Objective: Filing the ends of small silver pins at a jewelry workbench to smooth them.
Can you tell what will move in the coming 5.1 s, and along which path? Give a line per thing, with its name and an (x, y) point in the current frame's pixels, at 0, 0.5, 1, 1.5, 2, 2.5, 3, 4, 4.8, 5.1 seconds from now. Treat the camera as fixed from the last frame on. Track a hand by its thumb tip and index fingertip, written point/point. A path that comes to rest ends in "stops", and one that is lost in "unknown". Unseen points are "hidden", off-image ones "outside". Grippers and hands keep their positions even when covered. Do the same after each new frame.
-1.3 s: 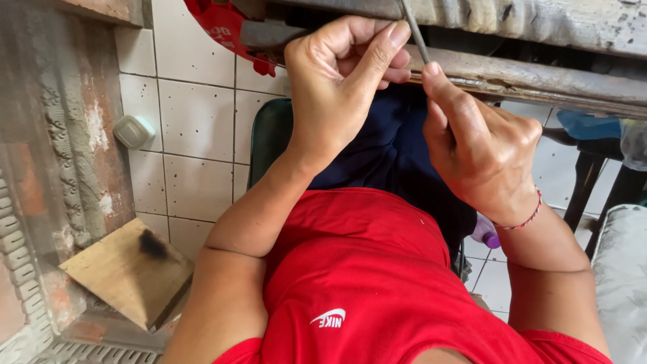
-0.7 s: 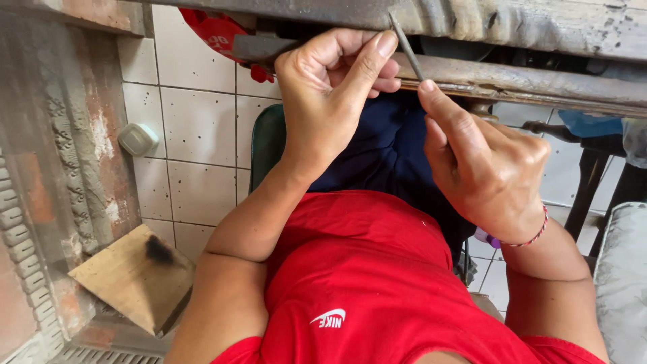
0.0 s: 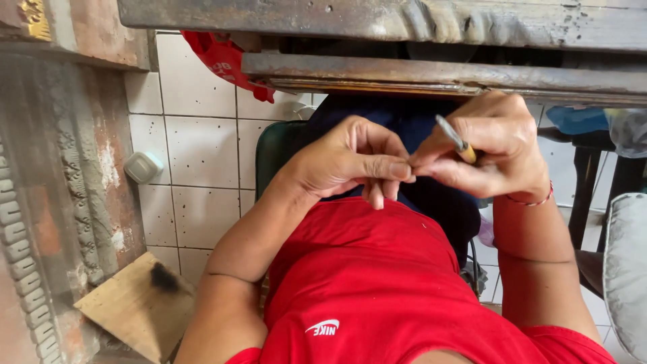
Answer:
needle file with wooden handle: (464, 150) (464, 75) (431, 94) (414, 102) (419, 101) (418, 101) (473, 77) (430, 62) (397, 56) (415, 83)
small silver pin: (411, 168) (418, 101) (393, 76) (394, 79) (400, 81) (405, 82) (413, 89) (377, 43) (381, 38) (380, 37)
left hand: (406, 173)/(410, 177) (413, 117)/(412, 99) (385, 84)/(387, 86) (388, 84)/(386, 89) (395, 89)/(395, 91) (402, 89)/(400, 93) (405, 91)/(404, 94) (372, 55)/(376, 59) (375, 49)/(381, 59) (376, 45)/(379, 59)
right hand: (418, 171)/(415, 163) (426, 94)/(433, 110) (429, 119)/(432, 76) (420, 130)/(417, 94) (424, 129)/(420, 95) (424, 127)/(419, 91) (439, 98)/(441, 79) (421, 85)/(448, 27) (405, 85)/(401, 54) (424, 114)/(423, 86)

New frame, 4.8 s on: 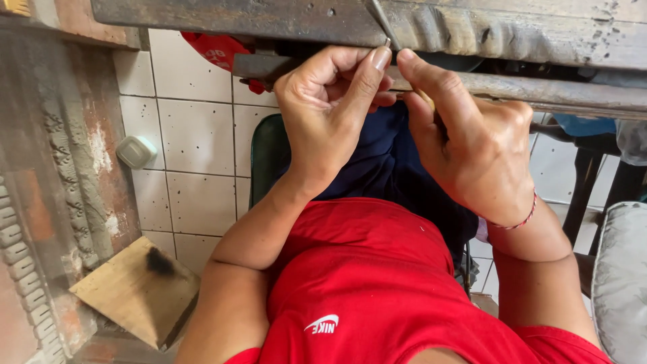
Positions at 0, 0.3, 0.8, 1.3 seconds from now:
needle file with wooden handle: (404, 61) (423, 91) (447, 77) (430, 93)
left hand: (381, 56)/(386, 65) (382, 52)/(385, 65) (388, 65)/(388, 55) (383, 48)/(388, 48)
right hand: (412, 92)/(409, 58) (431, 124)/(431, 94) (445, 101)/(452, 59) (440, 126)/(435, 95)

